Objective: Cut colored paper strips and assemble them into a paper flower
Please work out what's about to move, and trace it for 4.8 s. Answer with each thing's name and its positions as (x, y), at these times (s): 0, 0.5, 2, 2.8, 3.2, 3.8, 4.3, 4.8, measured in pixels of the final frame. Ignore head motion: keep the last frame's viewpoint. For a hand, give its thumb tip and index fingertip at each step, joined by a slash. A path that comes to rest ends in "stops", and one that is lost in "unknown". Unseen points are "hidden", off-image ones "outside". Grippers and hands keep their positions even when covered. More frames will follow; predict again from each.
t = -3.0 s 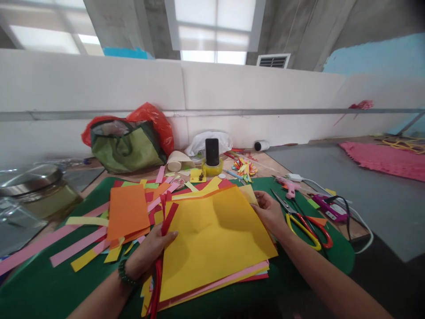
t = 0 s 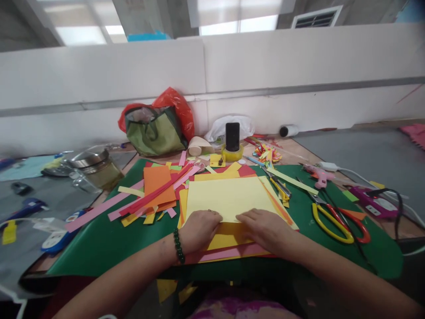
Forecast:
pale yellow paper sheet: (232, 200) (229, 204) (228, 200) (217, 189) (233, 199) (225, 192) (221, 189) (212, 187)
stack of colored paper: (231, 235) (231, 235) (235, 227) (231, 211) (233, 226) (232, 216) (232, 213) (231, 210)
left hand: (217, 224)/(219, 228) (204, 230)/(210, 235) (215, 233)/(216, 223) (204, 214)/(194, 224) (202, 225)/(210, 225) (205, 215)/(206, 224) (200, 214)/(204, 220) (203, 208)/(200, 216)
right hand: (247, 231)/(239, 224) (259, 227)/(250, 229) (270, 212)/(265, 202) (254, 239)/(250, 224) (258, 233)/(258, 238) (257, 220)/(257, 229) (255, 215)/(252, 211) (251, 243)/(243, 229)

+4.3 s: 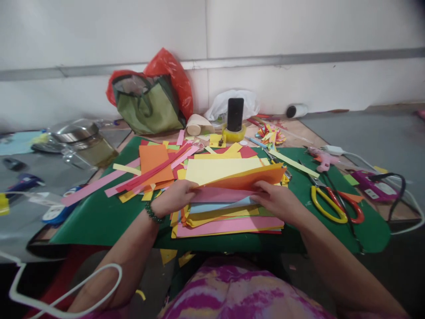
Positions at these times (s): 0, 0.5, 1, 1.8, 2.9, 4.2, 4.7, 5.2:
pale yellow paper sheet: (219, 169) (210, 167) (225, 172) (224, 172) (223, 172) (224, 169) (223, 170) (214, 164)
left hand: (197, 193)/(201, 199) (200, 187)/(197, 195) (209, 204)/(206, 200) (197, 196)/(205, 195) (204, 221)/(214, 194) (194, 196)/(205, 197) (196, 195)/(204, 198) (198, 188)/(197, 195)
right hand: (253, 195)/(250, 191) (247, 220)/(240, 208) (250, 191)/(246, 192) (239, 221)/(236, 206) (244, 195)/(242, 199) (252, 212)/(240, 207) (256, 210)/(245, 208) (246, 210)/(244, 203)

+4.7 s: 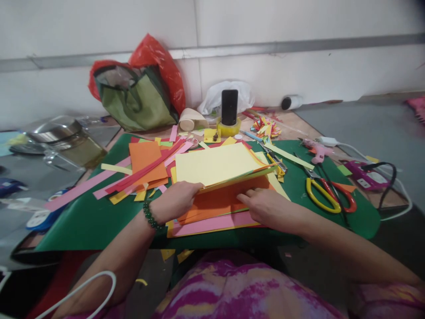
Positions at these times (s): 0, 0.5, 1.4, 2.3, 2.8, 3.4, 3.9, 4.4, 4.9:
pale yellow paper sheet: (218, 166) (208, 160) (208, 162) (209, 162) (215, 166) (214, 162) (220, 166) (216, 164) (215, 162)
left hand: (190, 193)/(199, 195) (192, 186)/(192, 193) (194, 186)/(193, 193) (194, 188)/(193, 195) (207, 203)/(200, 197) (188, 185)/(193, 190) (189, 191)/(196, 191) (210, 196)/(201, 198) (191, 188)/(193, 192)
right hand: (252, 205)/(241, 203) (243, 205)/(240, 199) (245, 202)/(243, 206) (261, 206)/(246, 200) (251, 181)/(254, 189) (240, 220)/(226, 209) (253, 192)/(242, 193) (242, 184)/(238, 184) (237, 208)/(239, 202)

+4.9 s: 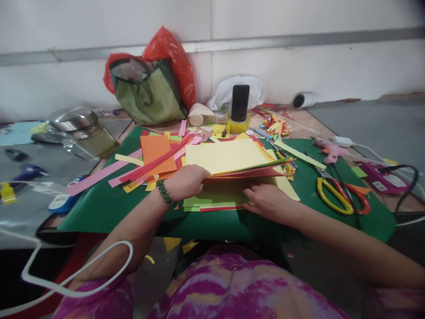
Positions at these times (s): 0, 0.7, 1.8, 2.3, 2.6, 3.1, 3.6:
pale yellow paper sheet: (224, 157) (224, 156) (217, 152) (218, 151) (214, 151) stops
pale yellow paper sheet: hidden hidden (248, 164) (238, 171) (231, 168) stops
stack of colored paper: (232, 182) (233, 181) (235, 186) (234, 193) (233, 191) (228, 193) (226, 192)
left hand: (200, 181)/(202, 185) (204, 180)/(203, 184) (201, 179)/(206, 182) (202, 180)/(201, 183) (204, 181)/(205, 176) (199, 186)/(204, 177) (195, 185)/(202, 179)
right hand: (244, 203)/(247, 198) (252, 182)/(248, 182) (248, 199)/(244, 197) (249, 178)/(246, 174) (247, 166)/(247, 154) (245, 168)/(240, 157) (248, 167)/(241, 159)

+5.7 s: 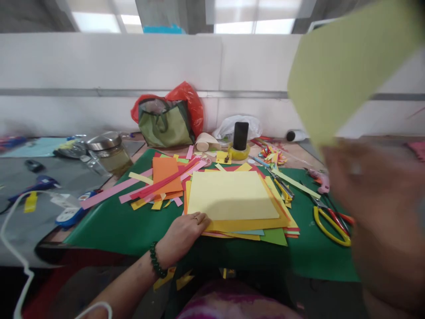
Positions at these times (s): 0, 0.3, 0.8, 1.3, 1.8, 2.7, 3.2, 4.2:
pale yellow paper sheet: (345, 66) (238, 198) (236, 196) (234, 180) (225, 177) (224, 178) (216, 178) (217, 178)
stack of colored paper: (238, 224) (238, 224) (238, 224) (241, 200) (236, 196) (235, 195) (233, 194) (230, 191)
left hand: (201, 226)/(207, 226) (197, 230)/(208, 227) (195, 222)/(204, 226) (204, 196)/(207, 193) (204, 198)/(206, 196) (205, 200)/(205, 198) (204, 197)/(203, 195) (204, 197)/(208, 196)
right hand: (303, 164)/(300, 152) (245, 217)/(240, 219) (245, 217)/(239, 218) (247, 231)/(244, 222) (255, 225)/(249, 221) (248, 226)/(244, 223) (249, 228)/(239, 226) (243, 211)/(240, 216)

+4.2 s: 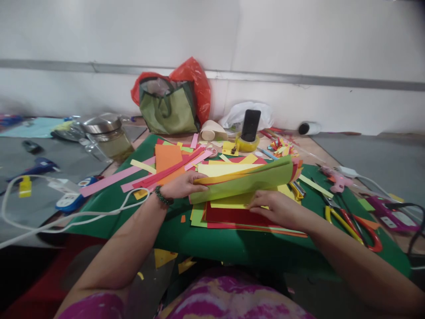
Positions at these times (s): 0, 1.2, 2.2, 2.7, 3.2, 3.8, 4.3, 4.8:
pale yellow paper sheet: (226, 170) (235, 173) (221, 167) (229, 170) (226, 168) (222, 168) (221, 168) (225, 168)
left hand: (211, 190)/(214, 189) (215, 198)/(217, 204) (214, 195)/(211, 192) (220, 203)/(216, 194) (217, 199)/(217, 198) (217, 198)/(217, 191) (217, 198)/(215, 192) (218, 202)/(218, 195)
right hand: (252, 207)/(247, 212) (249, 204)/(245, 204) (248, 204)/(251, 208) (244, 193)/(241, 196) (245, 203)/(244, 200) (254, 216)/(252, 217) (248, 204)/(257, 208) (243, 189)/(250, 194)

